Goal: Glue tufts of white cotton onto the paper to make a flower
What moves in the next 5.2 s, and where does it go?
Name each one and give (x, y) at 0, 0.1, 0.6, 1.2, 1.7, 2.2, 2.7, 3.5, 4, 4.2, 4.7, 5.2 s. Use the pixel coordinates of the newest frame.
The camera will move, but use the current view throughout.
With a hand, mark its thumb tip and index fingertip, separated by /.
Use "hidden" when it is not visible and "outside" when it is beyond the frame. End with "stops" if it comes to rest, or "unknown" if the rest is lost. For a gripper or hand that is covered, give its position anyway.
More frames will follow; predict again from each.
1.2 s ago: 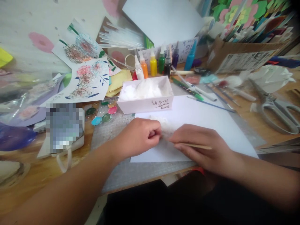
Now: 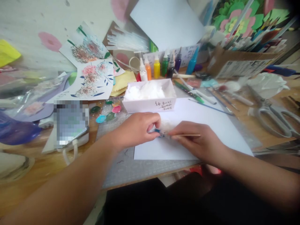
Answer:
thin wooden stick: (185, 136) (188, 132) (208, 115) (188, 86) (175, 66) (190, 117) (183, 131) (190, 134) (184, 137) (182, 132) (189, 129) (183, 134)
white cotton piece: hidden hidden hidden hidden (160, 83) (167, 136) (160, 150) (167, 132) hidden hidden hidden hidden
left hand: (158, 135)/(156, 130) (157, 132)/(156, 127) (156, 140)/(156, 131) (159, 129)/(154, 125) (151, 113)/(144, 98) (163, 135)/(162, 136) (159, 147)/(162, 151) (160, 134)/(162, 136) (162, 133)/(164, 135) (157, 133)/(160, 134) (162, 140)/(156, 134) (152, 135)/(154, 136)
right hand: (175, 137)/(170, 137) (178, 134)/(173, 136) (197, 114)/(195, 127) (158, 82)/(152, 83) (169, 83)/(170, 84) (180, 116)/(180, 129) (173, 137)/(170, 138) (178, 135)/(173, 140) (173, 139)/(169, 140) (174, 134)/(170, 137) (185, 125)/(183, 138) (174, 136)/(168, 136)

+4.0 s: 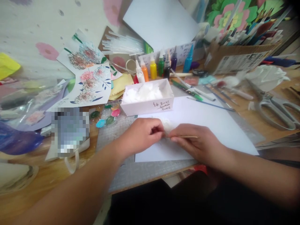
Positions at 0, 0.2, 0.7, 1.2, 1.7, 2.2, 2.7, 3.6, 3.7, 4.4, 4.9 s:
thin wooden stick: (184, 137) (182, 132) (188, 128) (182, 133) (183, 134) (184, 132) (182, 132) hidden hidden (170, 65) (172, 69)
white tufted flower with blue base: (165, 128) (164, 131) (164, 131) (164, 130) (163, 131) (164, 131) (166, 130) (158, 132) stops
white cotton piece: hidden hidden hidden hidden hidden hidden hidden (143, 92) (147, 91) (146, 94) (156, 87)
left hand: (162, 133)/(164, 135) (157, 134)/(160, 135) (162, 140)/(156, 136) (152, 136)/(154, 138) (155, 131)/(156, 131) (160, 137)/(163, 134) (163, 140)/(162, 135) (134, 103)/(133, 99) (139, 105)/(135, 100) (141, 105)/(143, 110) (142, 107)/(143, 110)
right hand: (173, 140)/(169, 141) (173, 134)/(170, 138) (184, 125)/(183, 137) (174, 136)/(167, 137) (173, 136)/(166, 136) (177, 133)/(173, 135) (177, 135)/(172, 139) (148, 84)/(153, 87) (154, 85)/(157, 89) (155, 91)/(159, 94) (162, 85)/(164, 90)

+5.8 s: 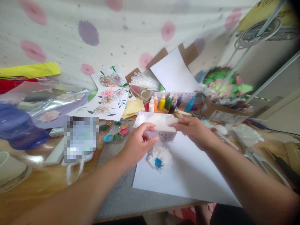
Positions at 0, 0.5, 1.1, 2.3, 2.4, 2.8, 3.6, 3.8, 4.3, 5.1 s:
thin wooden stick: (183, 118) (185, 149) (178, 155) (177, 168) (178, 162) (178, 157) (173, 157) (172, 157) (169, 157) (172, 156)
white cotton piece: (165, 126) (165, 148) (163, 165) (164, 158) hidden hidden hidden hidden hidden hidden
white cotton piece: hidden hidden hidden hidden hidden hidden (161, 146) (162, 152) (156, 151) (163, 154)
left hand: (157, 137)/(155, 127) (163, 145)/(161, 147) (159, 160)/(160, 161) (157, 159)/(159, 162) (156, 161)/(159, 165) (156, 163)/(163, 168) (161, 144)/(161, 138) (162, 150)/(164, 145) (156, 146)/(155, 147) (162, 160)/(161, 159)
right hand: (173, 124)/(176, 131) (184, 139)/(173, 146) (177, 153)/(175, 161) (172, 168)/(167, 166) (174, 164)/(170, 166) (178, 156)/(175, 161) (174, 144)/(166, 144) (177, 147)/(167, 147) (165, 154)/(164, 161) (168, 158)/(166, 164)

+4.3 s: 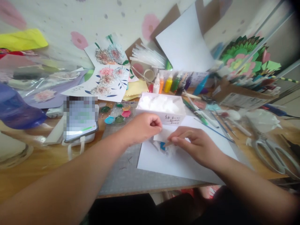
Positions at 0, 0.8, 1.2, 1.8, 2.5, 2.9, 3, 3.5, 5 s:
thin wooden stick: (178, 141) (182, 141) (179, 144) (207, 125) (198, 93) (191, 125) (189, 135) (186, 141) (180, 139)
white cotton piece: (161, 134) (170, 138) hidden hidden hidden hidden hidden hidden hidden
white cotton piece: hidden hidden hidden hidden (176, 105) (165, 129) (163, 133) (166, 135) (169, 136)
left hand: (163, 129)/(161, 131) (168, 144)/(166, 143) (167, 142)/(166, 144) (162, 149)/(166, 152) (165, 122)/(164, 121) (167, 128)/(162, 131) (166, 127)/(162, 132) (165, 134)/(164, 132) (168, 140)/(166, 141)
right hand: (174, 138)/(172, 145) (177, 142)/(174, 148) (174, 146)/(171, 149) (202, 118)/(202, 132) (182, 102)/(181, 96) (187, 120)/(179, 127) (190, 121)/(180, 130) (178, 144)/(173, 148) (174, 143)/(172, 144)

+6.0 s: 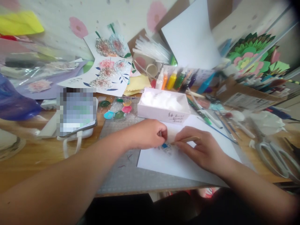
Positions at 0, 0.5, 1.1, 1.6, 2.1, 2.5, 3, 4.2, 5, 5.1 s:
thin wooden stick: (185, 141) (188, 142) (194, 114) (199, 90) (195, 105) (192, 118) (189, 135) (181, 142) (185, 137) (186, 135)
white cotton piece: hidden hidden hidden (180, 108) (181, 120) (173, 124) (170, 133) (168, 133) hidden hidden
left hand: (163, 141)/(164, 144) (160, 138)/(166, 143) (159, 129)/(166, 133) (170, 119)/(169, 112) (180, 126)/(180, 126) (173, 128)/(170, 133) (166, 133)/(165, 133) (160, 140)/(162, 140) (159, 143)/(165, 148) (160, 144)/(167, 149)
right hand: (180, 142)/(178, 145) (182, 142)/(180, 146) (184, 97)/(182, 101) (185, 105)/(188, 110) (184, 120)/(181, 121) (186, 120)/(178, 117) (188, 131)/(187, 142) (175, 142)/(173, 145) (182, 137)/(180, 142) (185, 134)/(186, 141)

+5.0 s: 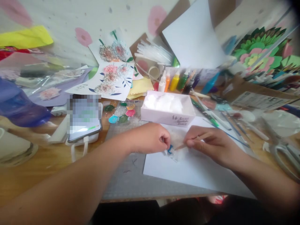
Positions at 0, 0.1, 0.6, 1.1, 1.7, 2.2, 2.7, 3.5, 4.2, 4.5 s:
thin wooden stick: (191, 141) (192, 139) (199, 120) (206, 100) (197, 130) (192, 138) (191, 136) (185, 140) (191, 144) (192, 137)
white cotton piece: hidden hidden hidden (184, 111) (171, 131) (173, 141) (176, 136) (173, 135) hidden hidden
left hand: (164, 147)/(170, 152) (165, 148)/(172, 153) (162, 148)/(172, 152) (181, 131)/(177, 125) (172, 127)/(170, 128) (173, 136)/(171, 137) (173, 141)/(172, 142) (169, 141)/(169, 142) (165, 140)/(171, 143) (163, 143)/(167, 147)
right hand: (188, 141)/(186, 146) (191, 138)/(192, 146) (184, 98)/(185, 103) (188, 114)/(195, 119) (195, 119)/(188, 131) (185, 138)/(184, 147) (185, 135)/(183, 141) (176, 142)/(176, 146) (179, 145)/(175, 148) (185, 138)/(183, 143)

